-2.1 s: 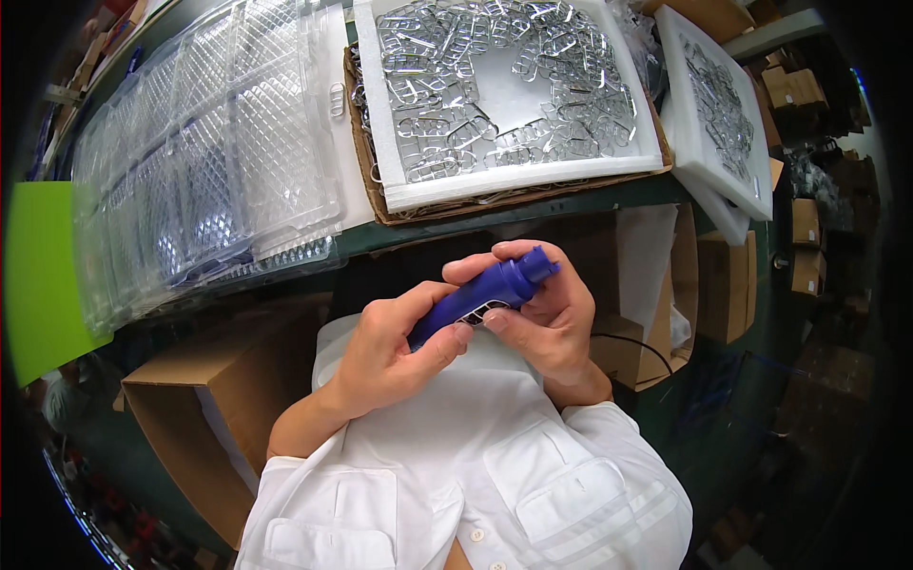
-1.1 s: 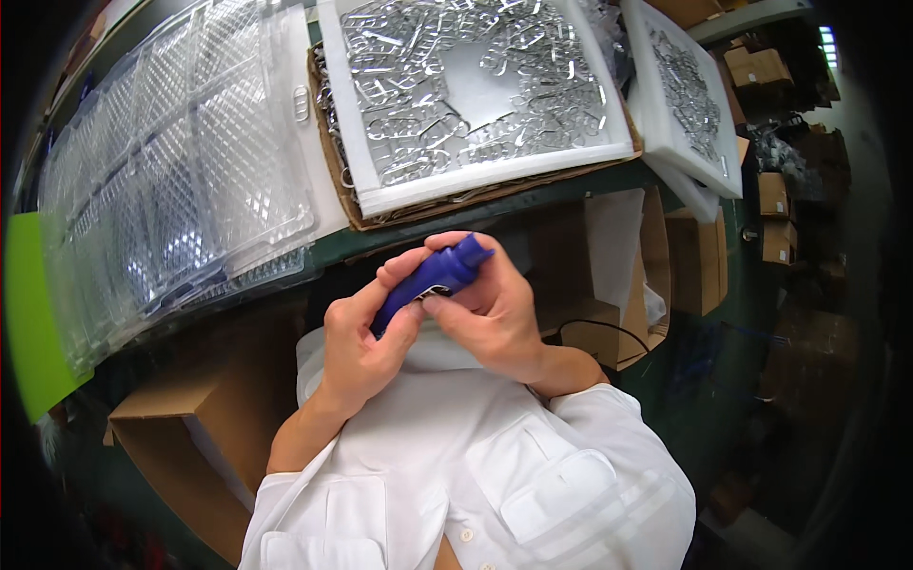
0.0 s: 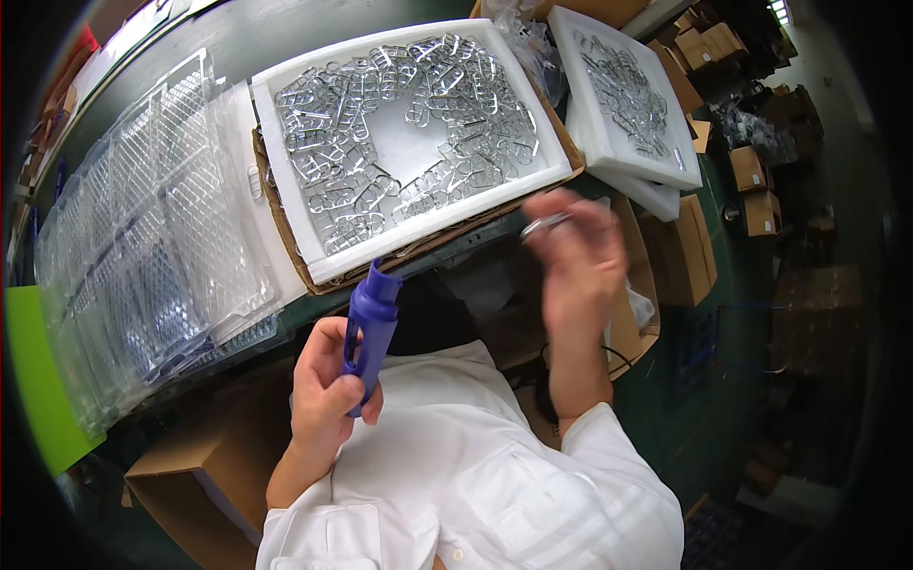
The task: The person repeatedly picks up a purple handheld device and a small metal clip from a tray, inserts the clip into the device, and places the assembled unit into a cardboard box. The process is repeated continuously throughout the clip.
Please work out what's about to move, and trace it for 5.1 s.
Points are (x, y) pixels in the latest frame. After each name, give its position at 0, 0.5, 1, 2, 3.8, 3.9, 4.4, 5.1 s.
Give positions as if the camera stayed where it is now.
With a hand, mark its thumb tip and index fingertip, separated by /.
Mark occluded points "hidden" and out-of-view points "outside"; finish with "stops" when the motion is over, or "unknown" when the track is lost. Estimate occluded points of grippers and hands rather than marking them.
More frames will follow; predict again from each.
purple plastic device housing: (368, 336) (339, 333) (329, 321) (373, 319) (381, 366) (381, 365) (384, 340) (409, 336)
oval chrome clip: hidden (528, 170) (449, 227) (371, 331) (389, 359) (390, 358) (394, 339) (417, 349)
left hand: (342, 361)/(359, 336) (297, 351)/(354, 337) (298, 353)/(339, 309) (377, 355)/(386, 316) (377, 402)/(330, 339) (378, 404)/(327, 342) (388, 379)/(344, 335) (396, 373)/(397, 340)
right hand: (565, 230)/(574, 203) (522, 165)/(515, 156) (477, 215)/(469, 202) (401, 328)/(388, 312) (426, 328)/(399, 302) (426, 326)/(400, 302) (437, 313)/(400, 244) (402, 365)/(383, 308)

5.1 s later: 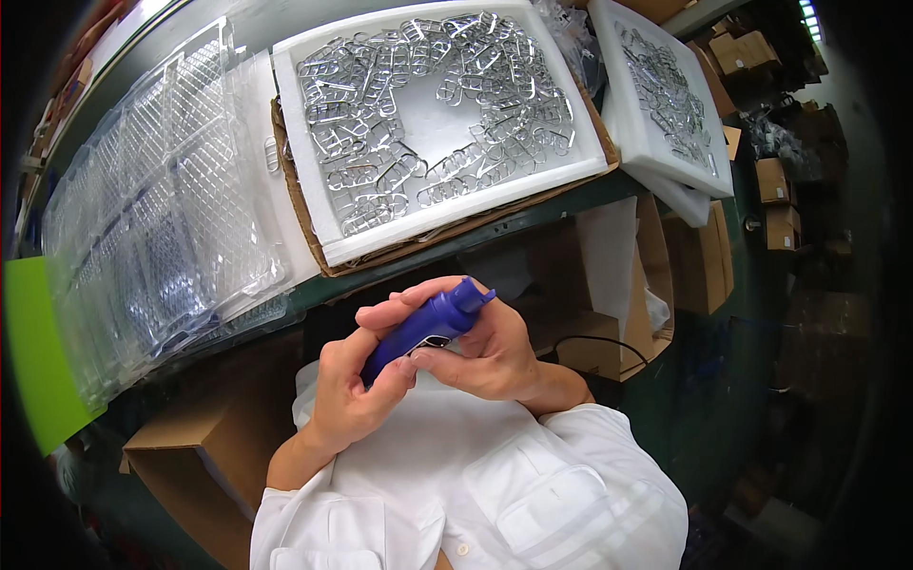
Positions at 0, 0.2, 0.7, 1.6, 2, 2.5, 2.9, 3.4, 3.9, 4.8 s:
purple plastic device housing: (425, 329) (419, 337) (399, 327) (483, 315) (543, 318) (383, 318) (308, 324) (299, 311) (327, 293) (385, 298)
oval chrome clip: (432, 343) (426, 352) (443, 333) (471, 301) (566, 247) hidden hidden hidden hidden hidden
oval chrome clip: hidden hidden hidden hidden hidden hidden hidden (447, 50) (425, 160) (376, 303)
left hand: (408, 366)/(411, 330) (409, 361)/(406, 330) (390, 352)/(400, 327) (469, 336)/(448, 312) (537, 353)/(508, 301) (345, 327)/(410, 309) (298, 360)/(333, 304) (267, 342)/(323, 288) (309, 323)/(344, 270) (374, 340)/(396, 285)
right hand: (415, 360)/(400, 299) (410, 366)/(395, 303) (394, 346)/(389, 296) (515, 307)/(479, 272) (582, 246)/(572, 218) (574, 56)/(568, 39) (432, 46)/(431, 30) (456, 52)/(458, 35) (446, 152)/(440, 136) (402, 279)/(407, 281)

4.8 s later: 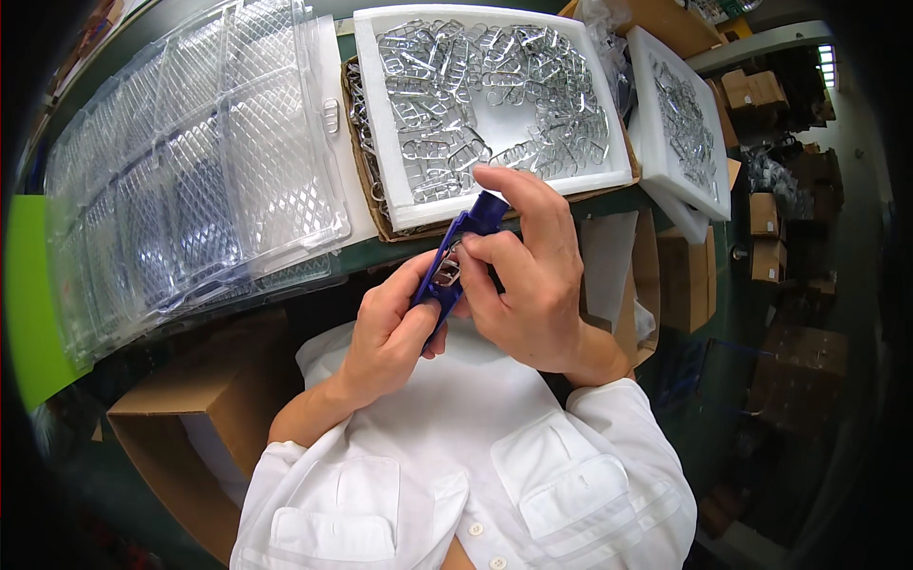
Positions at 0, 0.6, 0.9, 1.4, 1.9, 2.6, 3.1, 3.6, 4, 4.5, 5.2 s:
purple plastic device housing: (451, 264) (451, 264) (457, 271) (467, 291) (478, 308) (498, 282) (492, 282) (485, 282) (483, 291) (470, 271) (416, 273)
oval chrome clip: (449, 265) (448, 261) (446, 268) (468, 276) (488, 302) (504, 288) (496, 295) (486, 298) (487, 303) hidden hidden
left hand: (428, 305)/(454, 255) (445, 280)/(458, 279) (444, 279)/(457, 295) (444, 330)/(437, 255) (462, 354)/(445, 305) (479, 326)/(471, 274) (476, 312)/(477, 283) (467, 319)/(468, 302) (467, 320)/(470, 305) (450, 300)/(432, 255) (383, 287)/(436, 275)
right hand: (474, 247)/(486, 247) (461, 259)/(460, 225) (460, 260)/(469, 240) (501, 272)/(502, 234) (510, 269)/(505, 248) (519, 291)/(501, 219) (511, 299)/(498, 237) (481, 307)/(485, 243) (477, 311)/(482, 250) (509, 277)/(479, 234) (657, 132)/(656, 117)

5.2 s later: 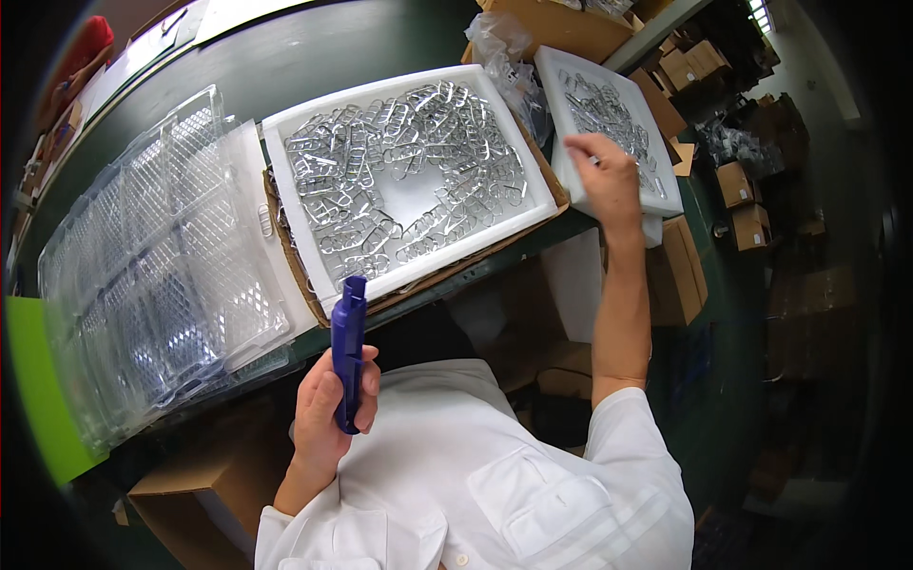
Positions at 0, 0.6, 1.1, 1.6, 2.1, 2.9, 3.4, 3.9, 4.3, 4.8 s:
purple plastic device housing: (348, 353) (366, 356) (383, 350) (386, 353) (381, 363) (386, 354) (392, 370) (399, 376) (406, 374) (417, 361)
oval chrome clip: hidden (484, 210) (387, 351) (381, 358) (376, 367) (385, 360) (391, 355) (407, 371) (412, 363) (422, 367)
left hand: (318, 372)/(371, 350) (345, 377)/(368, 333) (378, 388)/(385, 335) (379, 392)/(389, 344) (374, 393)/(386, 349) (380, 361)/(392, 370) (382, 409)/(355, 348) (391, 419)/(360, 383) (408, 420)/(370, 390) (409, 411)/(392, 399)
right hand: (574, 152)/(569, 137) (503, 204)/(496, 193) (410, 339)/(408, 329) (403, 339)/(407, 337) (395, 346)/(395, 339) (391, 349)/(392, 326) (419, 341)/(406, 309) (431, 343)/(409, 317) (439, 336)/(417, 309) (429, 324)/(414, 292)

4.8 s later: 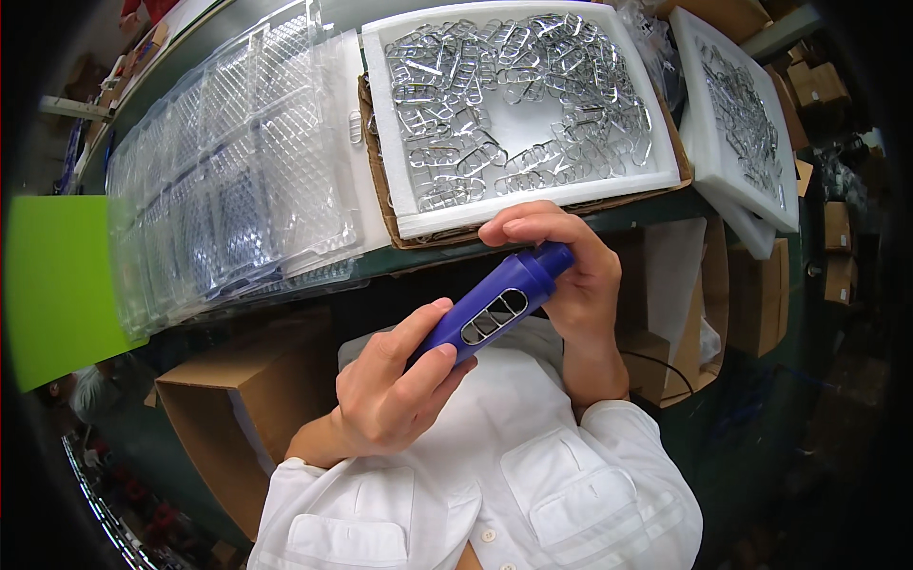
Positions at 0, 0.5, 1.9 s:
left hand: (465, 361)/(447, 345) (447, 349)/(457, 322) (328, 432)/(288, 421)
right hand: (515, 269)/(507, 228) (497, 261)/(502, 195) (474, 248)/(451, 246)

